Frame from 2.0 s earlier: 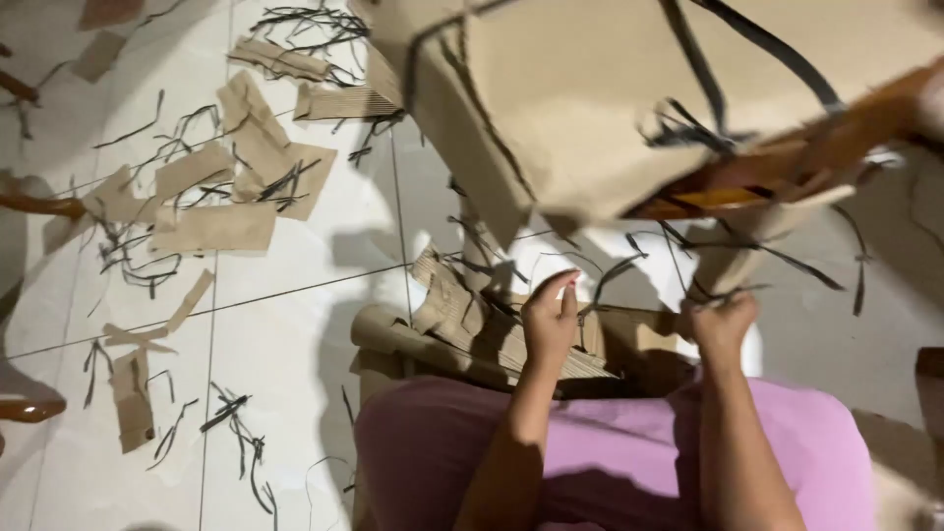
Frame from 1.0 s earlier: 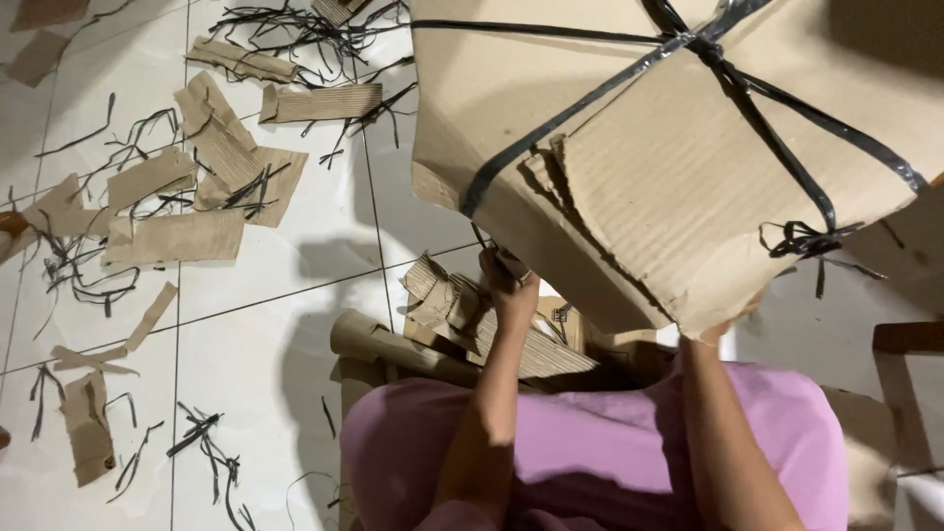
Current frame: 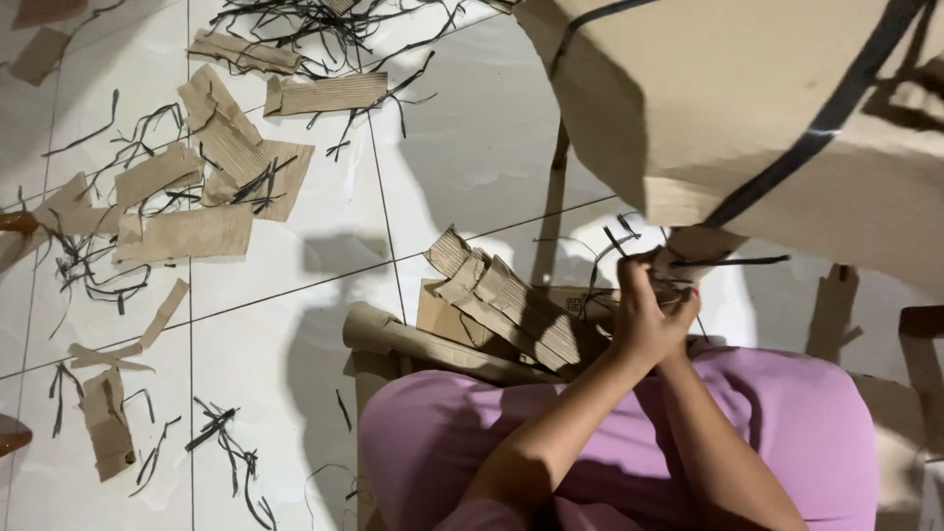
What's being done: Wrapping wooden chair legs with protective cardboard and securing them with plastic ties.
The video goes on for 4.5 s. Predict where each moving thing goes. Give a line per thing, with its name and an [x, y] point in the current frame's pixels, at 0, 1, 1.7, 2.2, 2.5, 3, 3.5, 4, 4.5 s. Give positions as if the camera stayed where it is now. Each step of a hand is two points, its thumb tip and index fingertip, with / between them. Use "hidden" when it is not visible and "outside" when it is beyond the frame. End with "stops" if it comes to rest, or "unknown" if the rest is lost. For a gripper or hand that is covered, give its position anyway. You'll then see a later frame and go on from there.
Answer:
wooden chair wrapped in cardboard: [767, 133] [852, 125] [871, 75] [874, 90] [806, 78] [708, 62] [698, 64] [694, 70] [635, 151]
left hand: [692, 294]/[655, 256] [675, 309]/[665, 264] [660, 164]/[640, 117] [629, 159]/[625, 156] [587, 198]/[578, 174] [517, 194]/[533, 211] [533, 218]/[529, 231] [557, 265]/[527, 246] [550, 370]/[538, 347]
right hand: [652, 309]/[681, 279] [815, 292]/[823, 292] [884, 326]/[879, 299] [875, 329]/[863, 333] [848, 313]/[849, 295] [807, 263]/[828, 251] [763, 235]/[809, 222] [728, 243]/[793, 206] [591, 364]/[600, 316]

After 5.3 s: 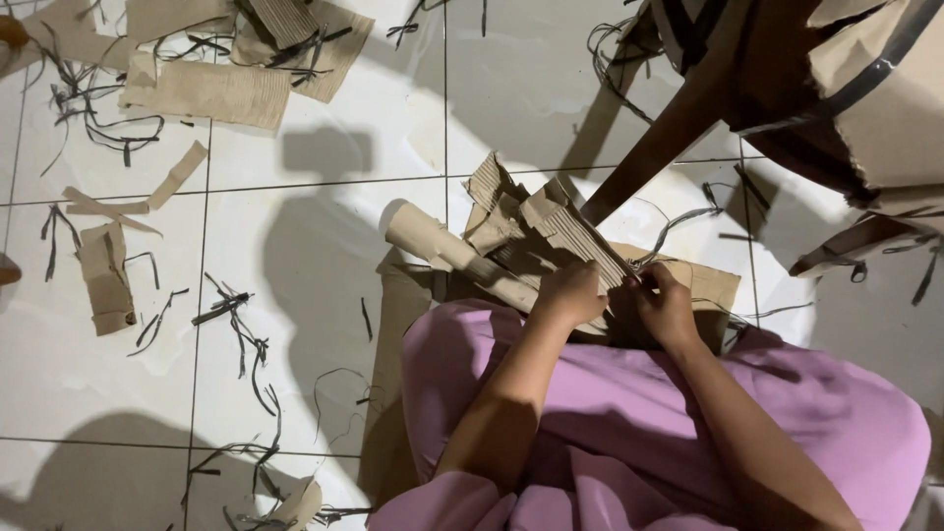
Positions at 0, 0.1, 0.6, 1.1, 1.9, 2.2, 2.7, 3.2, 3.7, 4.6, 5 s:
tapered corrugated cardboard piece: [578, 243] [575, 244] [580, 243] [602, 236] [561, 220] [548, 207] [516, 226] [603, 205] [642, 182] [667, 181] [694, 215]
left hand: [607, 298]/[594, 280] [609, 300]/[595, 283] [612, 297]/[595, 283] [641, 301]/[612, 258] [583, 281]/[586, 262] [581, 268]/[570, 230] [586, 230]/[520, 159] [629, 249]/[582, 180] [652, 232]/[606, 172] [654, 219]/[646, 198] [681, 242]/[677, 224]
right hand: [630, 282]/[636, 276] [626, 279]/[634, 275] [631, 276]/[638, 274] [637, 269]/[631, 283] [611, 326]/[631, 299] [605, 305]/[598, 275] [577, 320]/[574, 299] [579, 311]/[589, 296] [616, 265]/[635, 235] [635, 246]/[649, 218] [651, 262]/[665, 238]

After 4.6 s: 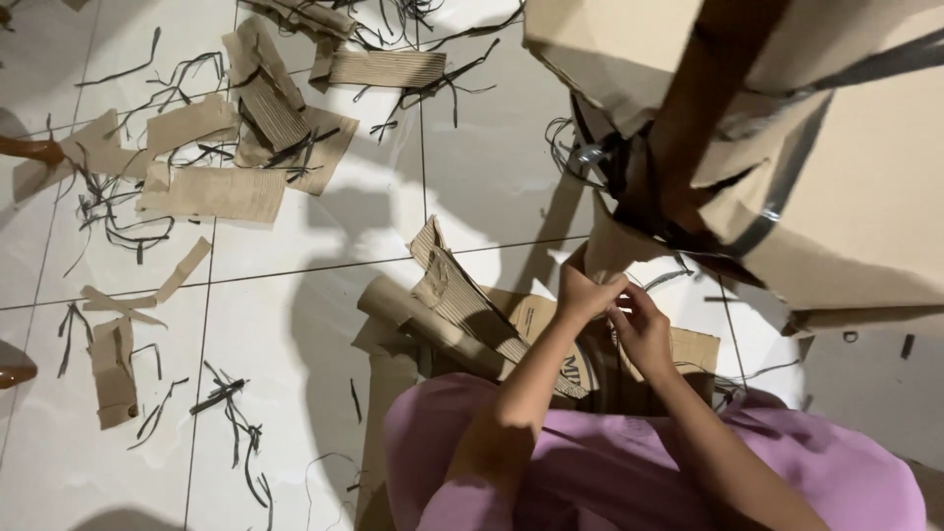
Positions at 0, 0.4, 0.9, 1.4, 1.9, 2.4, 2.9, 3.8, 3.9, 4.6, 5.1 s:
tapered corrugated cardboard piece: [619, 254] [646, 284] [651, 294] [647, 304] [645, 287] stops
long torn cardboard strip: [469, 298] [469, 298] [469, 298] [469, 298] [469, 298] [469, 298] [493, 296] [504, 301] [498, 298] [577, 360] [598, 354]
left hand: [621, 284]/[611, 265] [646, 308]/[640, 290] [651, 329]/[605, 264] [622, 375]/[605, 303] [581, 411]/[573, 368] [572, 388]/[563, 361] [568, 355]/[565, 329] [561, 359]/[573, 356] [562, 355]/[575, 350] [579, 372]/[589, 369] [562, 365]/[572, 369]
right hand: [610, 309]/[619, 281] [628, 324]/[638, 300] [634, 324]/[643, 319] [640, 328]/[653, 318] [620, 391]/[627, 382] [580, 387]/[575, 370] [582, 359]/[593, 341] [622, 360]/[616, 340] [621, 354]/[604, 346] [546, 415]/[542, 403] [580, 375]/[599, 361]

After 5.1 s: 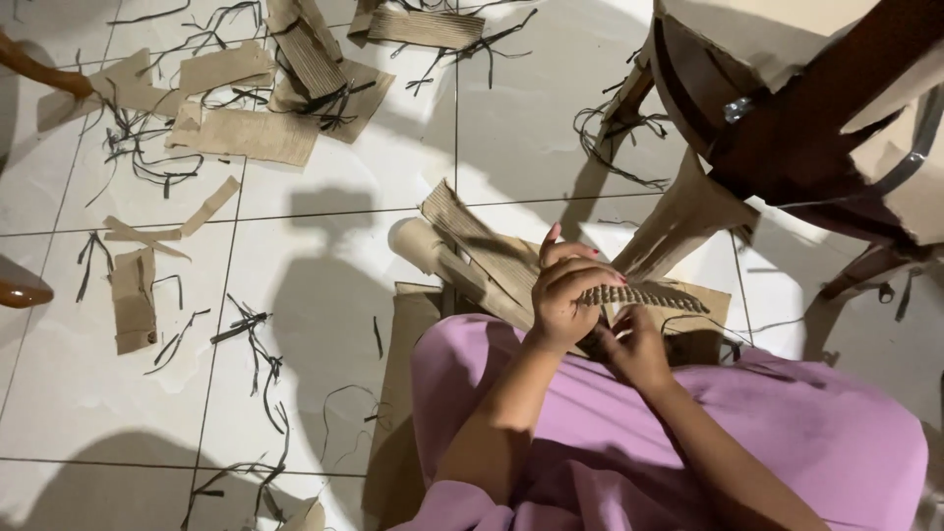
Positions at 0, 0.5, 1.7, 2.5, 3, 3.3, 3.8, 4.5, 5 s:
long torn cardboard strip: [627, 298] [635, 280] [493, 265] [496, 254] stops
thin black plastic tie: hidden hidden hidden [679, 336] [646, 328] [670, 324] [655, 303] [665, 308] [648, 299]
left hand: [614, 276]/[622, 282] [625, 265]/[608, 244] [595, 272]/[558, 220] [627, 365]/[630, 359] [632, 323]/[627, 315] [676, 323]/[677, 313] [641, 269]/[653, 276] [640, 265]/[652, 279] [614, 246]/[633, 261]
right hand: [603, 324]/[622, 312] [645, 301]/[677, 267] [571, 343]/[571, 341] [630, 333]/[653, 337] [652, 338]/[652, 339] [676, 358]/[664, 351] [670, 329]/[665, 327] [716, 304]/[710, 316] [682, 311]/[674, 307]

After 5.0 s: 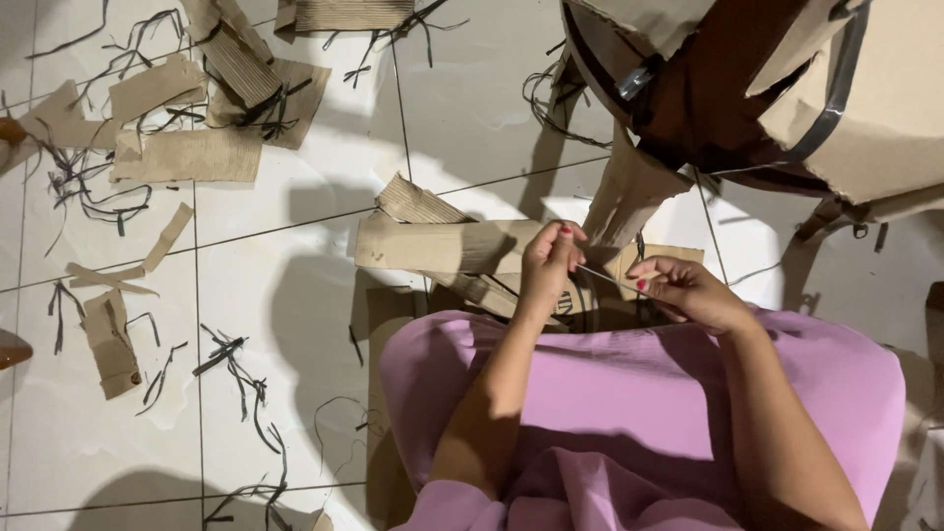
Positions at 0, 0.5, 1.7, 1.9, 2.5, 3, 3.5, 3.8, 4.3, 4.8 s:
thin black plastic tie: [605, 276] [632, 303] [639, 199] [630, 199] [630, 176] [633, 208] [639, 213] stops
left hand: [562, 226]/[584, 239] [607, 272]/[616, 288] [550, 216]/[551, 236] [576, 180]/[569, 160] [565, 157]/[567, 143] [570, 203]/[578, 205] [621, 218]/[626, 218] [604, 205]/[616, 218] [636, 217]/[643, 212] [632, 211]/[655, 214]
right hand: [641, 282]/[634, 279] [682, 345]/[695, 367] [722, 205]/[713, 209] [690, 198]/[716, 199] [692, 207]/[683, 196] [674, 233]/[683, 217] [651, 233]/[670, 195] [654, 230]/[665, 196] [650, 232]/[664, 192] [626, 248]/[630, 240]

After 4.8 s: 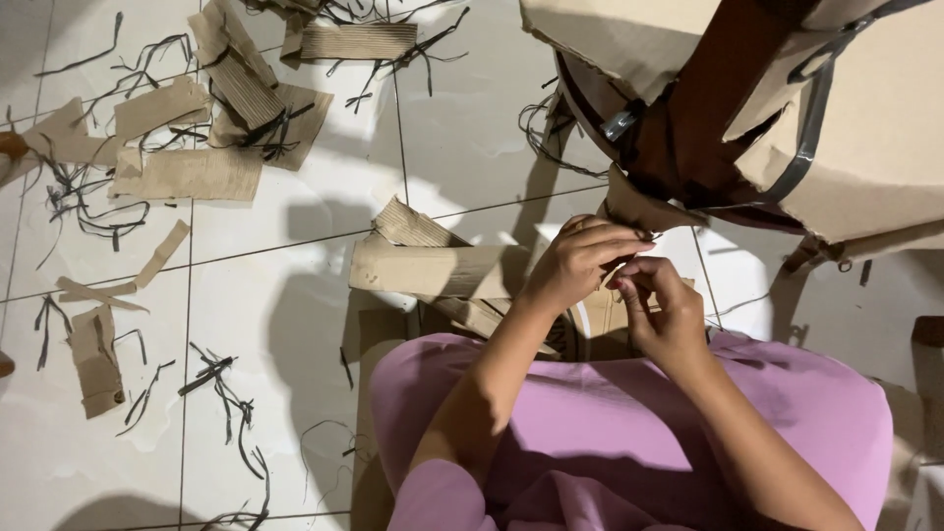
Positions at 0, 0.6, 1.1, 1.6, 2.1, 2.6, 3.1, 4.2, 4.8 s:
thin black plastic tie: [637, 245] [625, 245] [617, 233] [618, 238] [620, 243] [618, 236] [620, 230] [622, 240] [622, 239]
left hand: [624, 243]/[646, 247] [621, 239]/[626, 235] [612, 222]/[610, 217] [604, 243]/[597, 236] [592, 245]/[594, 245] [590, 211]/[592, 220] [587, 220]/[574, 204] [614, 234]/[626, 233] [617, 242]/[615, 243]
right hand: [619, 279]/[622, 272] [630, 245]/[630, 251] [630, 245]/[615, 242] [630, 257]/[621, 251] [640, 252]/[640, 255] [636, 262]/[636, 276] [642, 248]/[639, 254] [615, 253]/[616, 256] [630, 239]/[627, 248]

